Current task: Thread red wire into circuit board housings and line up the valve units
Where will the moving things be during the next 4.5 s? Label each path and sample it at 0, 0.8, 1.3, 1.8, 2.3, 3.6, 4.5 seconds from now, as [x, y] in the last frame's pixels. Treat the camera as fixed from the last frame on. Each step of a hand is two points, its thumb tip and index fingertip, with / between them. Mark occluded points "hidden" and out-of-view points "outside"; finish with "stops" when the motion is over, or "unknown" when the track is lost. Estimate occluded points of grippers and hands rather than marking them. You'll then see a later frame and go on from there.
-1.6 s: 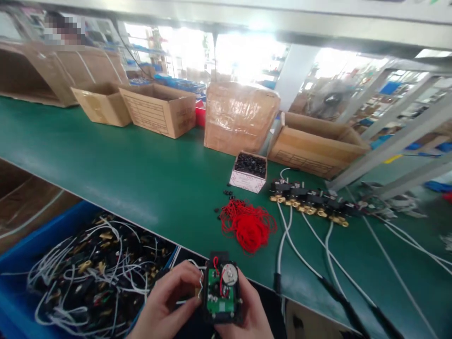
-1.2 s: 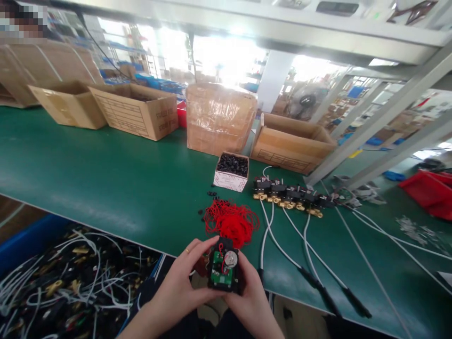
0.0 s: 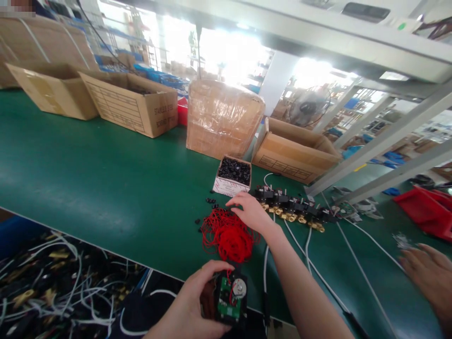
black valve unit with circuit board and white cable: [230, 298] [232, 290] [233, 293] [233, 289] [233, 289] [230, 306] [232, 308]
thin red loop: hidden hidden [218, 214] [246, 212] [271, 217] [227, 297] [227, 282]
left hand: [225, 334]/[234, 274] [233, 329]/[233, 269] [231, 334]/[233, 268] [231, 329]/[232, 268] [233, 329]/[231, 267] [222, 274]/[234, 280] [225, 275]/[237, 275]
right hand: [233, 209]/[226, 207] [239, 206]/[235, 206] [216, 210]/[212, 211] [256, 203]/[254, 206] [276, 211]/[275, 212] [242, 306]/[240, 320] [237, 278]/[234, 289]

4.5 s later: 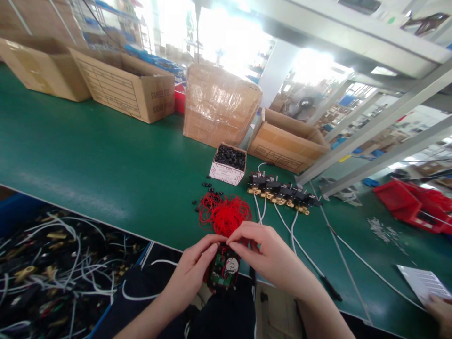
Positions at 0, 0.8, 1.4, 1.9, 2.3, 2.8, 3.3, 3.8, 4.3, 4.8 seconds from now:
black valve unit with circuit board and white cable: [225, 268] [225, 267] [229, 270] [230, 271] [230, 270] [228, 269] [230, 268] [226, 263] [224, 246] [225, 247]
thin red loop: [220, 248] [217, 262] [227, 248] [229, 248] [226, 248] [231, 250] hidden hidden hidden hidden
left hand: [219, 242]/[229, 245] [229, 298]/[235, 251] [221, 245]/[234, 252] [224, 249]/[235, 254] [224, 248]/[234, 255] [222, 250]/[233, 253] [222, 250]/[233, 245] [218, 245]/[228, 234] [212, 253]/[223, 222] [215, 263]/[224, 223]
right hand: [229, 244]/[226, 252] [227, 268]/[229, 281] [235, 248]/[235, 256] [235, 248]/[234, 256] [230, 246]/[229, 253] [237, 250]/[237, 252] [242, 264]/[242, 258] [236, 270]/[229, 253] [234, 257]/[227, 239] [224, 263]/[227, 240]

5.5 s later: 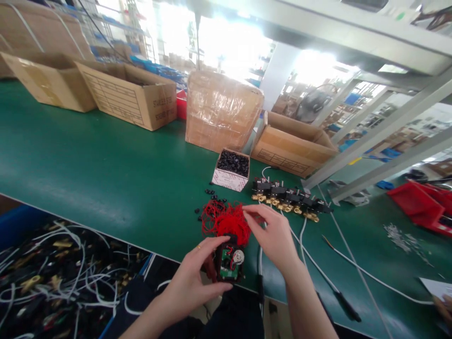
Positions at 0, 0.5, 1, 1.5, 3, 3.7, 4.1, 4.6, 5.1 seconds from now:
black valve unit with circuit board and white cable: [231, 262] [229, 258] [233, 259] [233, 262] [230, 258] [231, 253] [238, 263] [263, 266] [274, 260]
small black plastic clip: hidden [226, 197] [247, 246] hidden hidden hidden hidden hidden hidden
left hand: [225, 286]/[231, 241] [223, 284]/[228, 239] [231, 276]/[233, 240] [233, 279]/[239, 242] [235, 275]/[236, 237] [229, 276]/[229, 235] [241, 284]/[232, 247] [266, 279]/[250, 247] [288, 282]/[266, 249]
right hand: [247, 214]/[241, 212] [230, 200]/[224, 199] [254, 250]/[246, 250] [250, 272]/[241, 274] [241, 264]/[237, 269] [262, 255]/[256, 257] [259, 272]/[254, 257] [292, 287]/[278, 258] [262, 281]/[282, 257]

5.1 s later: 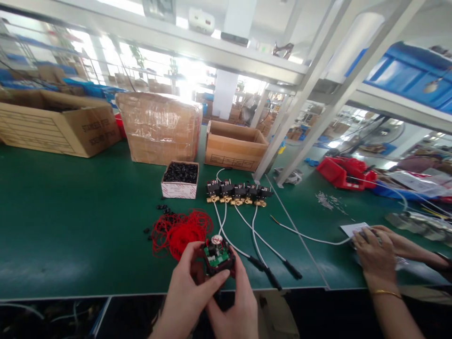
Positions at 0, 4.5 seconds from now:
black valve unit with circuit board and white cable: [218, 256] [270, 200]
left hand: [225, 272]/[211, 249] outside
right hand: [208, 281]/[226, 251] outside

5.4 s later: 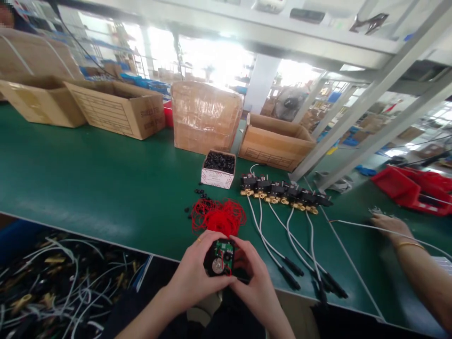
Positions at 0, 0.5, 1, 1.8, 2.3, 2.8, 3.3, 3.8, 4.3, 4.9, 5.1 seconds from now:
thin red loop: hidden hidden hidden hidden hidden hidden hidden hidden [214, 204] [238, 201] [244, 229]
small black plastic clip: hidden hidden hidden [242, 230] [232, 254] hidden hidden hidden hidden hidden hidden
left hand: [231, 275]/[228, 241] [231, 280]/[229, 244] [234, 284]/[228, 243] [232, 280]/[228, 240] [235, 275]/[233, 240] [231, 275]/[231, 238] [222, 278]/[227, 240] [226, 280]/[232, 242] [227, 278]/[231, 240] [226, 273]/[229, 240] [226, 273]/[230, 240]
right hand: [231, 275]/[228, 240] [248, 232]/[241, 225] [189, 212]/[186, 213] [245, 233]/[238, 232] [239, 256]/[229, 258] [240, 259]/[229, 260] [246, 243]/[238, 240] [228, 196]/[223, 195] [218, 199]/[215, 201] [239, 201]/[243, 203] [246, 223]/[250, 226]

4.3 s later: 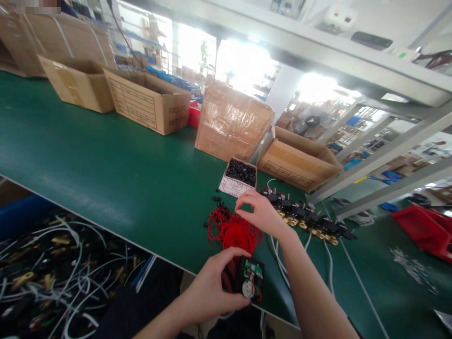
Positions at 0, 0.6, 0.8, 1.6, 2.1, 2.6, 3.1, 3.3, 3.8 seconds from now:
thin red loop: [235, 216] [270, 221] [279, 256] [256, 267] [251, 263] [250, 262] stops
left hand: [246, 304]/[252, 260] [245, 297]/[250, 260] [246, 297]/[251, 260] [250, 280]/[252, 256] [245, 270]/[251, 264] [244, 273]/[250, 264] [245, 259]/[251, 263] stops
right hand: [239, 211]/[237, 213] [273, 222]/[274, 224] [284, 250]/[285, 254] [263, 269]/[260, 275] [260, 267]/[256, 270] [259, 265]/[258, 274] [258, 262]/[253, 266] [254, 259]/[251, 266] [255, 261]/[254, 269]

